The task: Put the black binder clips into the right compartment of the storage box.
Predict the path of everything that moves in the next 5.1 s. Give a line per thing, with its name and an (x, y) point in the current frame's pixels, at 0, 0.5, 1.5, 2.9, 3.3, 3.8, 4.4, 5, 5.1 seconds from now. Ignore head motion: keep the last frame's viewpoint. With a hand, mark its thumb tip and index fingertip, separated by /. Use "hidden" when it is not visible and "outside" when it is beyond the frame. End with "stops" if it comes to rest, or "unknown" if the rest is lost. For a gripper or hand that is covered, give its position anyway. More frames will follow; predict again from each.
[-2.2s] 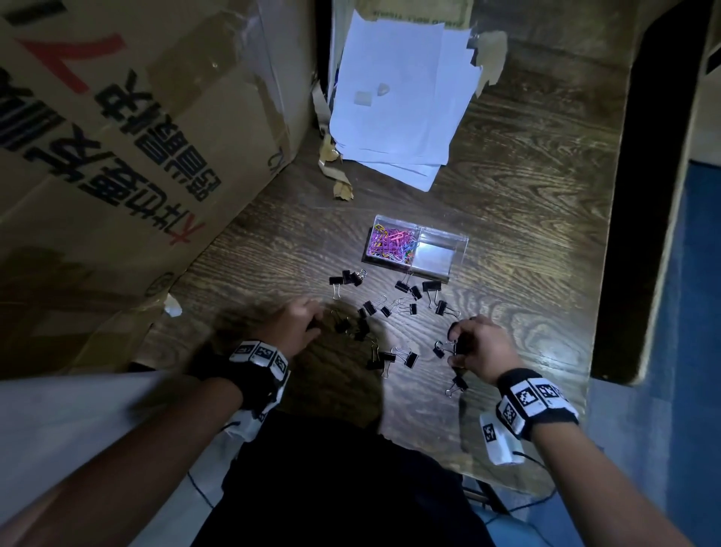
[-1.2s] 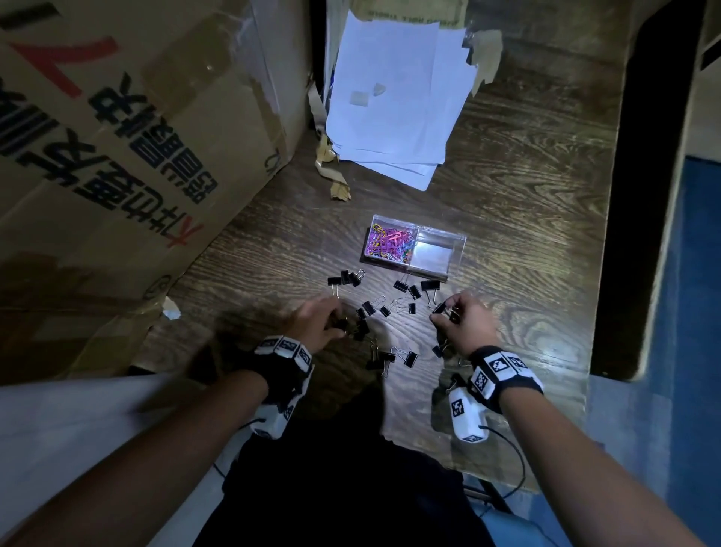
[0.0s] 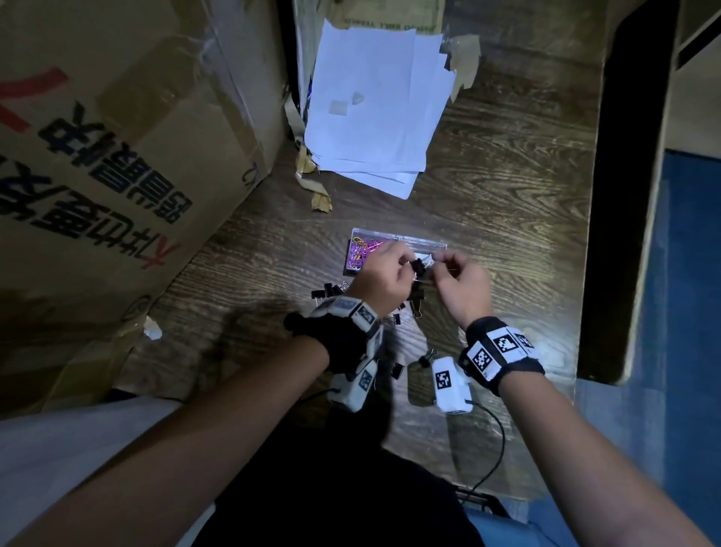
black binder clip: (417, 293) (417, 293) (396, 312) hidden hidden hidden hidden hidden hidden
small black binder clip: (397, 319) (397, 319) (397, 319) (397, 319) (397, 319) (397, 319) (381, 320) (399, 318) (414, 305)
small black binder clip: (425, 361) (425, 361) (425, 361) (425, 361) (425, 362) (431, 329) hidden hidden hidden
black binder clip: (350, 323) (350, 323) (350, 323) (350, 323) (350, 323) (344, 330) (340, 336) hidden hidden
left hand: (404, 268)/(410, 264) (331, 309)/(321, 296) (332, 292)/(333, 276) (385, 278)/(390, 281) (343, 341)/(347, 321) (340, 309)/(343, 321) (333, 348)/(337, 332) (374, 280)/(375, 288) (397, 264)/(397, 272)
right hand: (438, 263)/(432, 260) (413, 312)/(427, 294) (389, 329)/(392, 305) (439, 313)/(428, 308) (428, 377)/(426, 356) (424, 342)/(439, 349) (403, 315)/(386, 310) (400, 322)/(409, 323) (419, 307)/(427, 310)

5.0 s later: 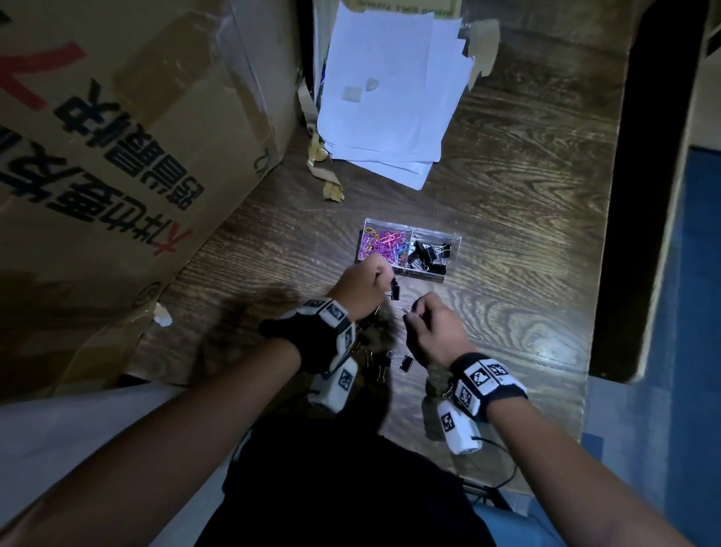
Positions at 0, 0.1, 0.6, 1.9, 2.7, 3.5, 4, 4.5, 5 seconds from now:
black binder clip: (395, 294) hidden hidden (414, 315) stops
small black binder clip: (415, 310) (430, 298) hidden hidden hidden hidden hidden hidden hidden
black binder clip: (361, 334) (361, 334) (361, 334) (361, 334) (369, 327) (430, 249) hidden hidden hidden
left hand: (387, 271)/(387, 279) (411, 256)/(411, 264) (418, 248)/(418, 246) (345, 301)/(353, 317) (373, 335)/(378, 312) (423, 248)/(428, 241) (402, 305)/(412, 303) (366, 348)/(376, 339) (367, 368)/(374, 355)
right hand: (411, 314)/(420, 316) (431, 300)/(439, 303) (447, 252)/(443, 240) (408, 324)/(412, 314) (432, 318)/(426, 322) (457, 277)/(452, 260) (467, 387)/(464, 359) (463, 374)/(466, 361) (463, 391)/(454, 379)

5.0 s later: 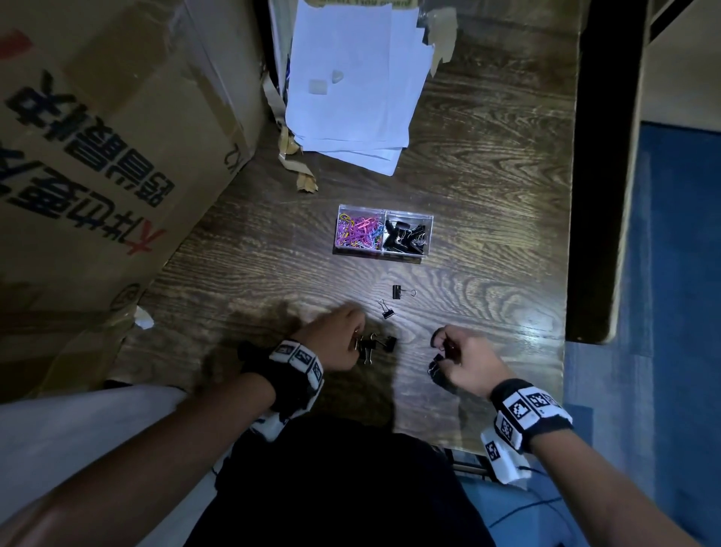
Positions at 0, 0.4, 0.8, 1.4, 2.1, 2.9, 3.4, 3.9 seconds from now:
small black binder clip: (389, 314) (389, 314) (389, 314) (389, 314) (389, 314) (389, 314) (386, 312) (376, 305)
black binder clip: (439, 363) (444, 353) (438, 275) (423, 231) hidden hidden hidden hidden
black binder clip: (358, 347) (353, 338) (365, 280) (401, 226) hidden hidden hidden hidden
black binder clip: (390, 344) (390, 344) (390, 344) (390, 344) (390, 344) (390, 344) (400, 331) (421, 330)
left hand: (352, 351)/(358, 338) (356, 349)/(351, 331) (376, 289)/(355, 291) (408, 229)/(401, 223) (364, 351)/(374, 325) (365, 323)/(366, 309) (371, 308)/(380, 304) (376, 310)/(369, 297)
right hand: (446, 364)/(436, 353) (435, 360)/(442, 353) (418, 274)/(427, 279) (437, 233)/(428, 225) (403, 305)/(394, 284) (410, 321)/(402, 317) (390, 344)/(398, 336) (410, 334)/(415, 339)

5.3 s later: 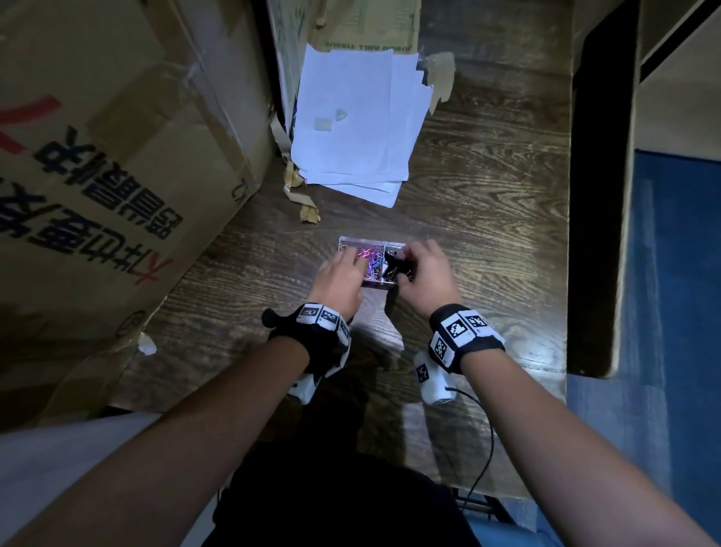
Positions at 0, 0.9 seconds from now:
clear two-compartment storage box: (380, 263) (378, 292)
left hand: (356, 290)/(361, 270) (362, 312)/(364, 302)
right hand: (407, 278)/(401, 259) (389, 321)/(391, 271)

